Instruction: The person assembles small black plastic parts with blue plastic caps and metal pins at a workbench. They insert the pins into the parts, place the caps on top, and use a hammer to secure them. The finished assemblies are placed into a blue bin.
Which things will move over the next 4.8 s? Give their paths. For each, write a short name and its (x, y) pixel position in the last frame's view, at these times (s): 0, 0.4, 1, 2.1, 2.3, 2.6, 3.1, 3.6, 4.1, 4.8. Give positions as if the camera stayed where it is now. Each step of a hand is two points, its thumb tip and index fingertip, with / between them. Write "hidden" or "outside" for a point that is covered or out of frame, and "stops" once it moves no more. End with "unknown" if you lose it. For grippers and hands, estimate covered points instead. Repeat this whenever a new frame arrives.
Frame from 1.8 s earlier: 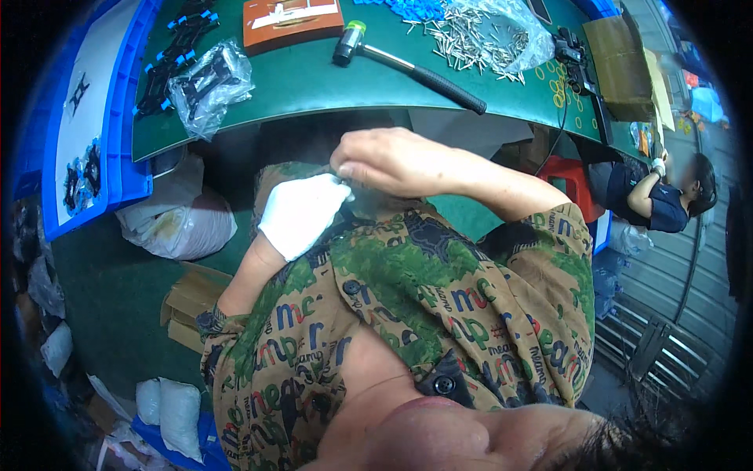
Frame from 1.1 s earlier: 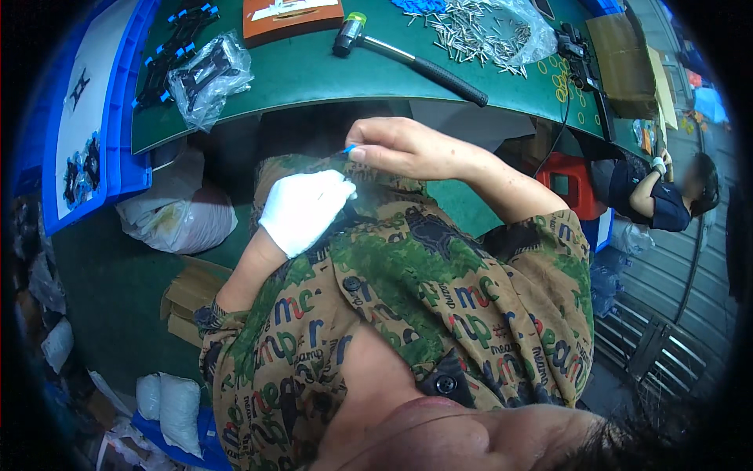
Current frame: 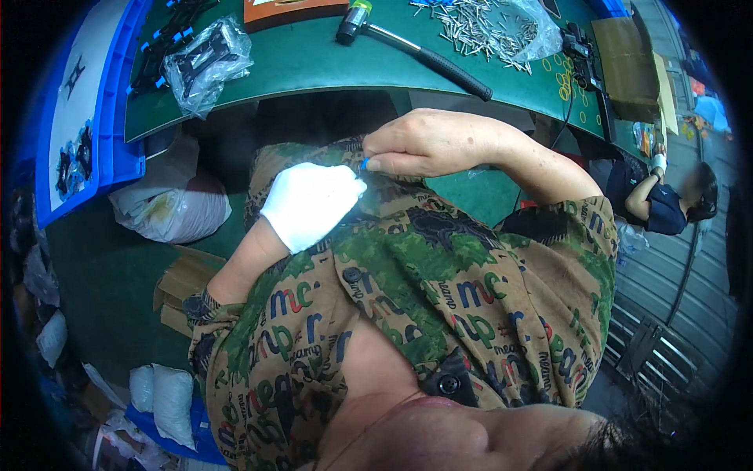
black X-shaped bracket with blue caps: hidden hidden hidden (305, 138) (309, 137) (320, 141) (325, 148) (326, 152) stops
mallet with black handle and yellow-green tip: (412, 49) (412, 49) (412, 49) (412, 49) (412, 49) (412, 49) (404, 63) (391, 66) stops
small blue plastic cap: (365, 164) (362, 168) (366, 181) (341, 157) (343, 150) (351, 162) (353, 169) (354, 175) (353, 173) (341, 173)
left hand: (348, 197)/(347, 192) (347, 196)/(350, 190) (358, 203)/(351, 199) (294, 124)/(303, 101) (300, 131)/(298, 102) (314, 135)/(308, 106) (318, 139)/(317, 111) (319, 142)/(319, 115) (320, 141)/(322, 118) (318, 140)/(326, 122)
right hand: (374, 167)/(384, 164) (371, 173)/(383, 168) (374, 187)/(387, 180) (424, 14)/(423, 4) (430, 21)/(429, 11) (411, 30)/(402, 21) (401, 74)/(396, 40) (404, 44)/(387, 34) (404, 49)/(384, 40) (404, 47)/(398, 38)

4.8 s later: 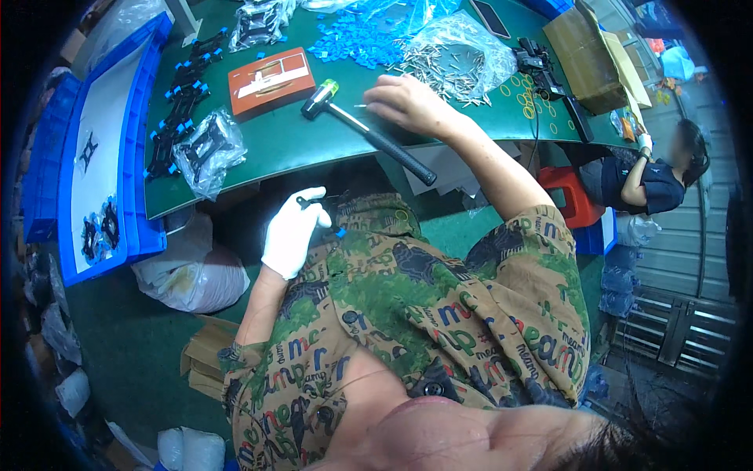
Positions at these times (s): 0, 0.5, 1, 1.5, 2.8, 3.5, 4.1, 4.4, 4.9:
black X-shaped bracket with blue caps: (321, 218) (317, 215) (314, 218) (315, 240) (323, 242) (326, 243) (328, 244) stops
small blue plastic cap: (341, 233) (332, 245) (323, 257) (314, 270) hidden hidden hidden (321, 271) hidden
small metal pin: (362, 106) (315, 190) (307, 195) (300, 207) (320, 219) (320, 218) hidden hidden hidden
left hand: (317, 207)/(322, 190) (313, 199)/(315, 189) (307, 203)/(304, 193) (307, 222)/(317, 219) (325, 233)/(333, 236) (325, 230)/(334, 235) (328, 226)/(332, 232) (323, 226)/(328, 233) (325, 229)/(333, 237)
right hand: (374, 111)/(368, 103) (329, 195)/(326, 187) (314, 200)/(315, 190) (314, 205)/(300, 196) (377, 57)/(373, 49) (364, 58)/(370, 54) (336, 208)/(339, 202) (323, 214)/(327, 211) (328, 217)/(332, 215)

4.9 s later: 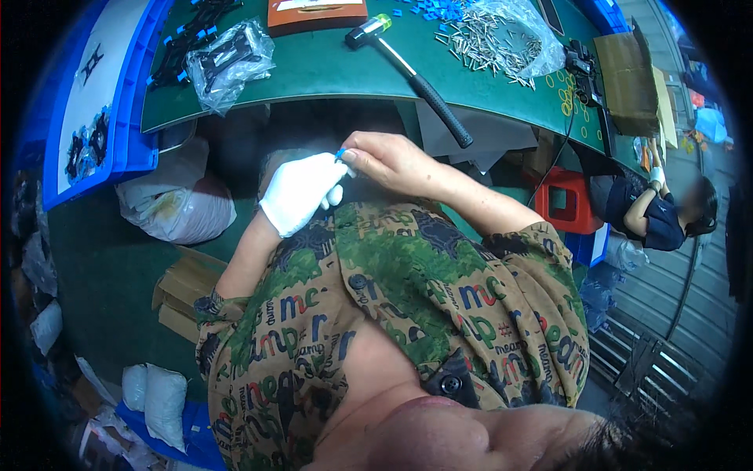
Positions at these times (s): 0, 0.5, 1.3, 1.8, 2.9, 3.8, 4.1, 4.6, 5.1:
black X-shaped bracket with blue caps: (337, 191) (342, 196) (347, 202) (303, 161) (341, 154) (348, 157) (346, 155) (352, 183) (355, 186)
small blue plastic cap: hidden hidden hidden (310, 189) (358, 180) (357, 181) (345, 181) (337, 215) (341, 221)
small blue plastic cap: (341, 154) (345, 164) (347, 172) (331, 137) (375, 132) hidden hidden (379, 183) (383, 187)
small metal pin: hidden hidden hidden hidden hidden (335, 120) (334, 122) (336, 144) (338, 147)
left hand: (339, 168)/(345, 179) (349, 181)/(351, 185) (349, 182)/(356, 192) (285, 167)/(298, 138) (332, 132)/(344, 125) (343, 128)/(343, 141) (341, 136)/(345, 145) (340, 159)/(349, 166) (338, 161)/(352, 166)
right hand: (347, 156)/(349, 155) (355, 166)/(363, 158) (352, 173)/(366, 176) (392, 110)/(385, 104) (422, 47)/(420, 42) (345, 121)/(339, 118) (345, 125)/(333, 114) (350, 143)/(338, 134) (347, 145)/(341, 138)

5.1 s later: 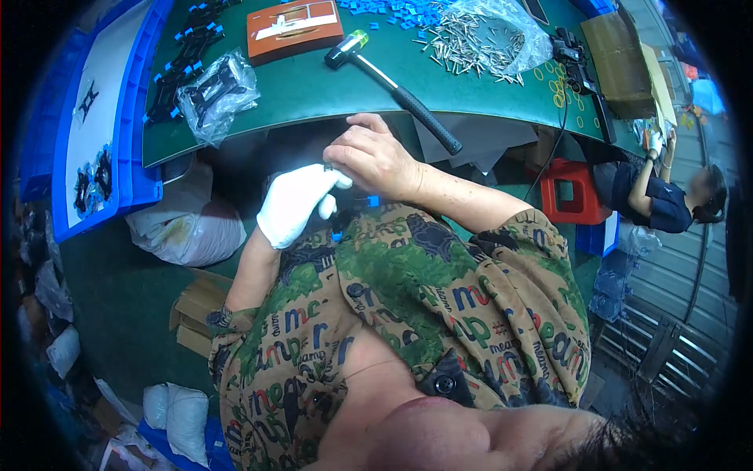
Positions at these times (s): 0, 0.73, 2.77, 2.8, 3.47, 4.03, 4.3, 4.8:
black X-shaped bracket with blue caps: (347, 203) (331, 196) (347, 210) (347, 210) (352, 219) (260, 46) (277, 19) (293, 16)
mallet with black handle and yellow-green tip: (392, 88) (392, 88) (392, 88) (392, 88) (392, 88) (383, 86) (401, 75) outside
small blue plastic cap: (337, 237) (321, 225) (331, 238) (331, 239) hidden hidden hidden hidden
small blue plastic cap: (374, 201) (357, 194) (375, 216) (375, 215) (380, 227) hidden hidden hidden
small metal pin: (328, 166) (314, 160) hidden hidden hidden hidden hidden hidden
left hand: (329, 180)/(343, 183) (320, 172)/(329, 182) (347, 191)/(349, 199) (347, 191)/(349, 200) (353, 197)/(355, 208) (251, 57)/(260, 39) (269, 20)/(278, 10) (275, 18)/(285, 10)
right hand: (337, 164)/(329, 158) (349, 142)/(340, 130) (348, 172)/(336, 166) (348, 174)/(336, 168) (348, 186)/(337, 178) (377, 91)/(384, 69) (391, 76)/(394, 59) outside

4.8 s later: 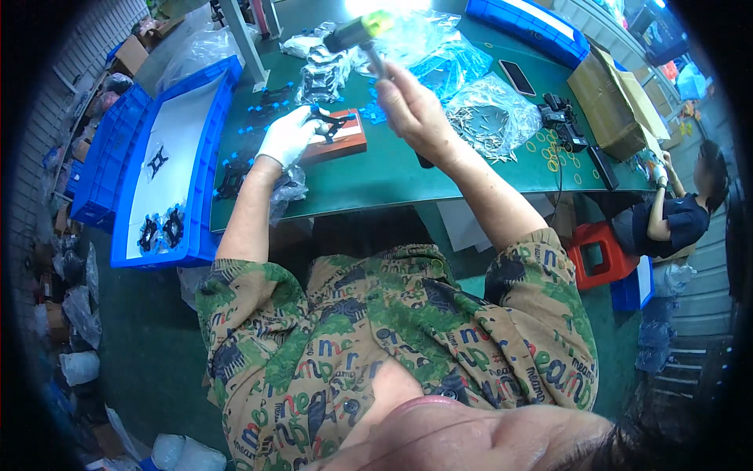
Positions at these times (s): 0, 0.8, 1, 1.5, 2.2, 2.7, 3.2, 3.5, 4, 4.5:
black X-shaped bracket with blue caps: (329, 124) (317, 128) (321, 110) (330, 121) (285, 117) (163, 177) (196, 168) (241, 246) (247, 296) (263, 244)
mallet with black handle and yellow-green tip: (386, 82) (414, 134) (414, 136) (383, 95) (422, 168) stops
left hand: (316, 125)/(323, 118) (305, 130)/(298, 125) (316, 118)/(308, 108) (325, 125)/(315, 121) (286, 120)/(285, 117) (159, 175)/(159, 169) (194, 171)/(194, 159) (235, 244)/(231, 227) (244, 298)/(232, 281) (261, 242)/(255, 225)
right hand: (375, 96)/(372, 83) (407, 139)/(407, 122) (407, 141)/(406, 124) (383, 104)/(380, 83) (417, 173)/(418, 161) (408, 171)/(406, 157) (410, 174)/(410, 158) (349, 196)/(339, 176) (275, 219)/(261, 190) (290, 219)/(284, 189)

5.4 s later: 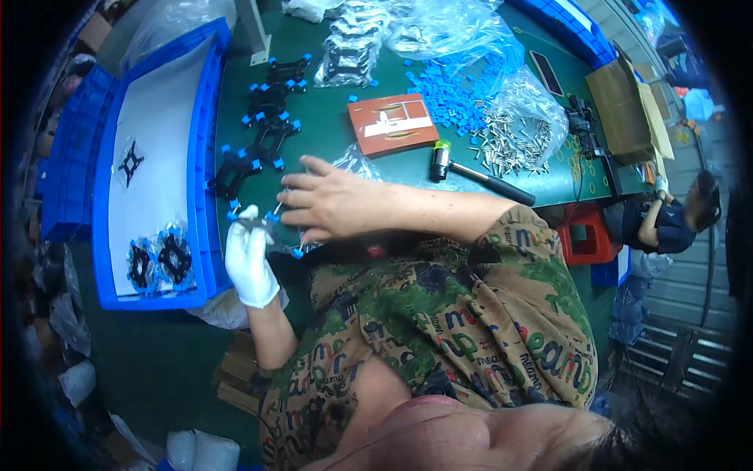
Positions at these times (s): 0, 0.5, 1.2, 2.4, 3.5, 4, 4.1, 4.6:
black X-shaped bracket with blue caps: (261, 231) (254, 213) (254, 234) (232, 143) (284, 113) (295, 130) stops
crumpled clear plastic bag of black parts: (335, 194) (349, 204) (362, 193) stops
small clear plastic sleeve: hidden hidden hidden (260, 150) (299, 139) (304, 134) stops
left hand: (259, 230)/(250, 209) (249, 211)/(245, 193) (247, 230)/(240, 212) (239, 127)/(245, 118) (282, 111)/(269, 108) (282, 122)/(268, 126) (281, 124)/(268, 125) (298, 117)/(284, 117)
right hand: (306, 241)/(290, 216) (347, 211)/(337, 191) (451, 33)/(451, 31) (309, 157)/(286, 155) (333, 132)/(321, 123) (340, 126)/(330, 118) (340, 124)/(331, 116) (355, 114)/(347, 108)

